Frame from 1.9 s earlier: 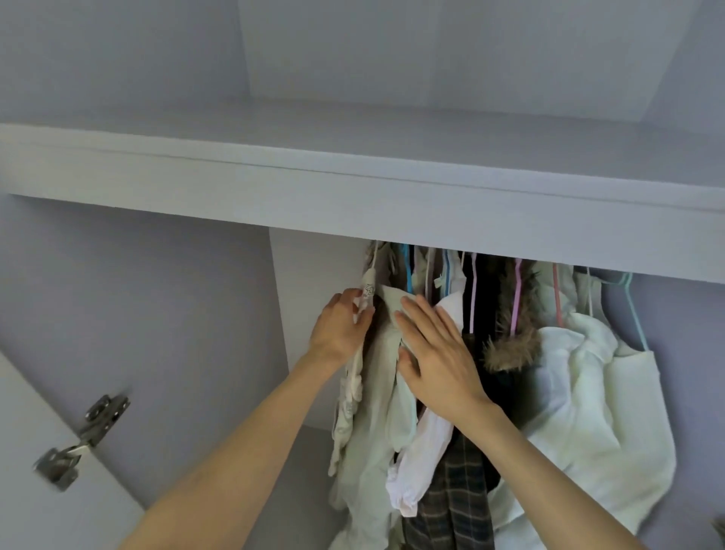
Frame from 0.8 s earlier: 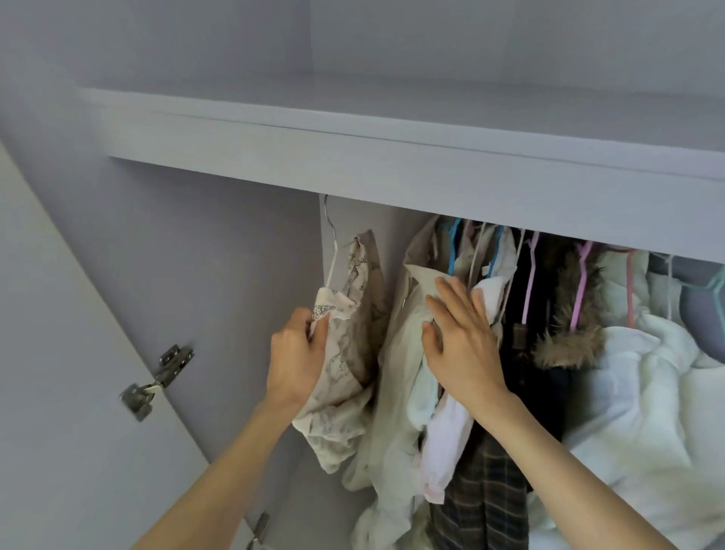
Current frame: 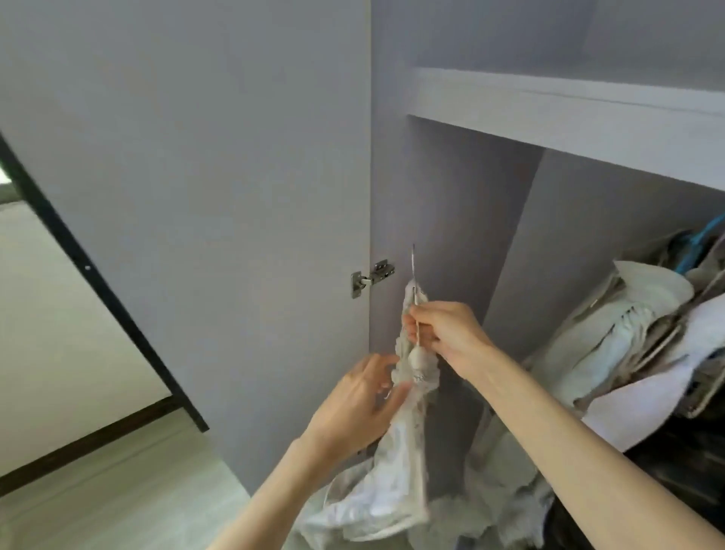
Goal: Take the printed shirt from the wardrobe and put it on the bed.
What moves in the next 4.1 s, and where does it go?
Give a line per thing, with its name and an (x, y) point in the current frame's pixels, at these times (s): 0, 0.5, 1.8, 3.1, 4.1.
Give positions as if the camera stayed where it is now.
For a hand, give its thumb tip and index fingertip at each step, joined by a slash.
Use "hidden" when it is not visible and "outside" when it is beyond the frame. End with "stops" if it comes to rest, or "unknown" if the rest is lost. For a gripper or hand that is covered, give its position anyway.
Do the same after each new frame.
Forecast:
printed white shirt on a white hanger: (391, 454) outside hidden hidden outside
left hand: (409, 377)/(402, 361) (221, 459)/(222, 417) unknown
right hand: (408, 311)/(403, 315) (271, 402)/(295, 424) unknown

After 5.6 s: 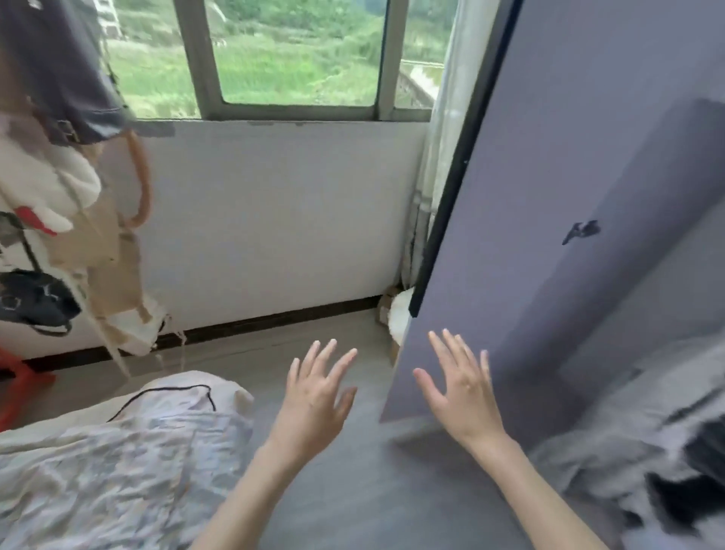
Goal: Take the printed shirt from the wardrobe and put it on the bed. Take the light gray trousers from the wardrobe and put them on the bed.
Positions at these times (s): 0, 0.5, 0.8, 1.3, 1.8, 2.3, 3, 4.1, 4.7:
light gray trousers on a blue hanger: hidden (688, 372) (688, 372) (688, 372) (715, 360) (722, 344) (653, 325) (634, 389) (432, 445)
left hand: (350, 390)/(351, 359) (609, 372)/(602, 352) (681, 328)/(694, 306) outside outside outside (714, 258)/(715, 264) (602, 280)/(559, 275) (368, 392)/(329, 428)
right hand: (417, 363)/(431, 323) (706, 377)/outside outside outside outside outside outside (660, 261)/(678, 286) (399, 303)/(422, 325)

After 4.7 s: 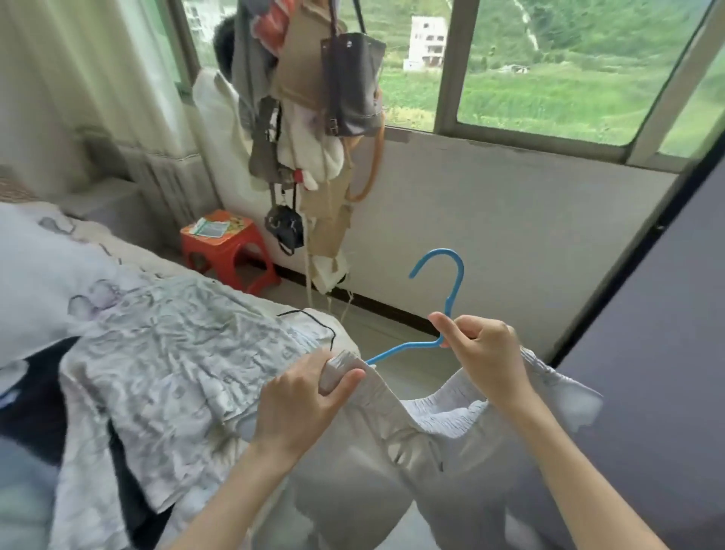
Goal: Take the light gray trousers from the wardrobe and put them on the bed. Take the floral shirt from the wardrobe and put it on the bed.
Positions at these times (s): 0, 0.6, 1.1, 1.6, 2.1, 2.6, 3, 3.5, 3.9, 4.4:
light gray trousers on a blue hanger: (413, 476) (239, 327) (124, 224) (101, 280) (138, 328) (157, 342) (164, 347) (164, 347) (164, 347) hidden
left hand: (359, 365)/(329, 376) (97, 211)/(49, 265) outside outside (42, 305)/(31, 314) (119, 336)/(114, 333) (154, 336)/(165, 337) (250, 300)/(261, 286) (384, 349)/(396, 328) (666, 525)/(695, 499)
right hand: (434, 318)/(450, 354) (237, 129)/(229, 139) (63, 22)/(81, 18) (76, 183)/(90, 183) (120, 260)/(125, 256) (171, 327)/(175, 320) (206, 341)/(203, 329) (285, 307)/(298, 296) (435, 364)/(460, 345) outside

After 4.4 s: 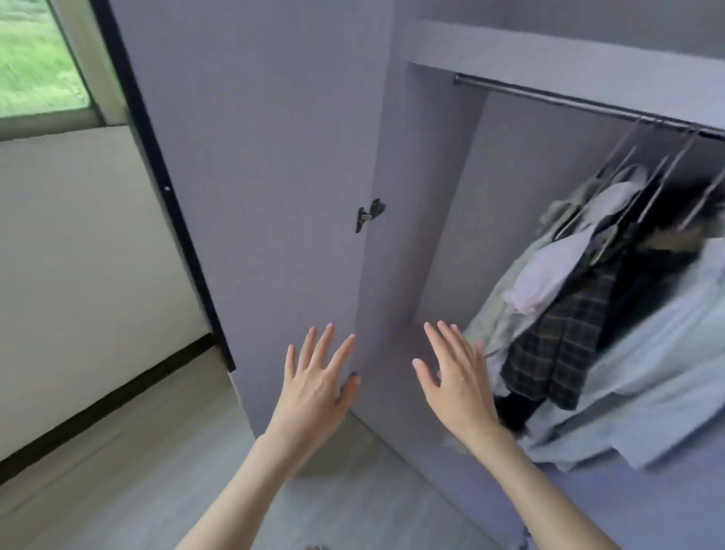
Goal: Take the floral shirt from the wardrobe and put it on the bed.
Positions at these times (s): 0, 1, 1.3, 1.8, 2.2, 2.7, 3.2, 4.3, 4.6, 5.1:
floral lace-collar shirt on a pink hanger: (493, 318) (493, 318) (493, 318) (506, 292) (494, 274) (480, 272) (417, 348) (276, 476) outside outside
left hand: (353, 378)/(348, 345) (523, 243)/(522, 228) (571, 246)/(564, 222) (557, 202)/(549, 210) (544, 191)/(535, 202) (501, 217)/(497, 227) (417, 299)/(409, 317) (147, 528)/(149, 528) outside unknown
right hand: (416, 358)/(425, 332) (571, 203)/(570, 194) (601, 228)/(597, 227) (606, 232)/(602, 225) (603, 231)/(599, 222) (551, 206)/(546, 198) (421, 247)/(422, 253) (244, 391)/(246, 403) (161, 539)/outside outside

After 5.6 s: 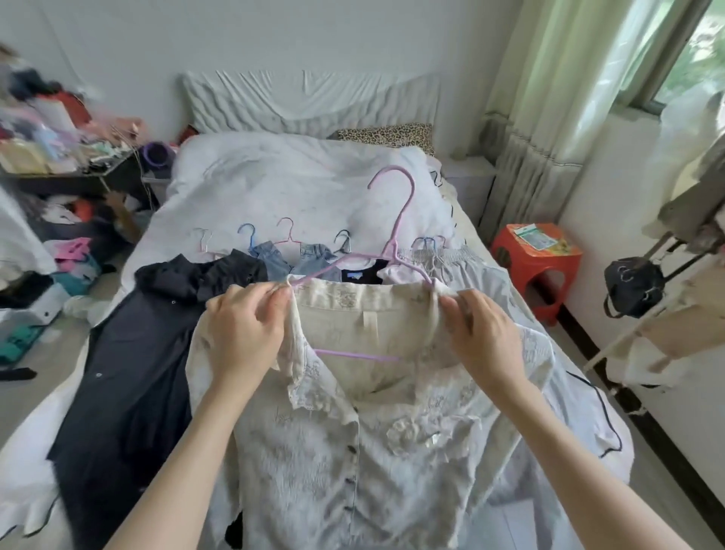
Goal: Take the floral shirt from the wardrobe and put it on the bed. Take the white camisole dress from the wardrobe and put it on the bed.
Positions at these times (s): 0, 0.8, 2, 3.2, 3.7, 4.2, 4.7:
floral lace-collar shirt on a pink hanger: (357, 448) (360, 265) (351, 277) (397, 315) stops
left hand: (282, 285)/(282, 288) (322, 225)/(319, 232) (329, 258)/(332, 244) (505, 444)/(533, 433) outside unknown
right hand: (446, 297)/(454, 315) (397, 225)/(399, 236) (383, 260)/(388, 245) outside unknown

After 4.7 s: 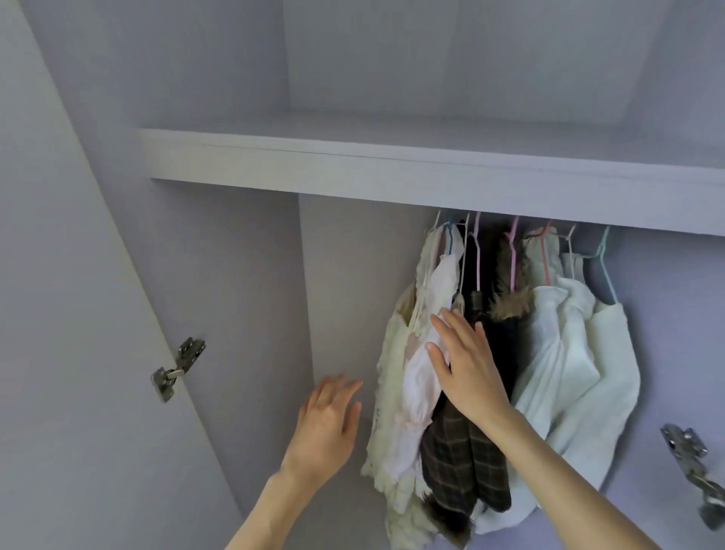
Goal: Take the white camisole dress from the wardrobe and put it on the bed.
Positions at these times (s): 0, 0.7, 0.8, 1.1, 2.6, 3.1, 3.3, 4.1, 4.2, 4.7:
white camisole dress on a wire hanger: (387, 397) (387, 397) (412, 366) (415, 359) outside outside outside hidden hidden hidden
left hand: (360, 400)/(360, 383) (443, 279)/(434, 268) (439, 282)/(437, 278) (430, 279)/(441, 275) (270, 469)/(262, 439) outside unknown
right hand: (431, 342)/(433, 318) (476, 322)/(466, 275) (475, 320)/(466, 275) (466, 311)/(465, 277) (296, 357)/(286, 383) outside outside unknown

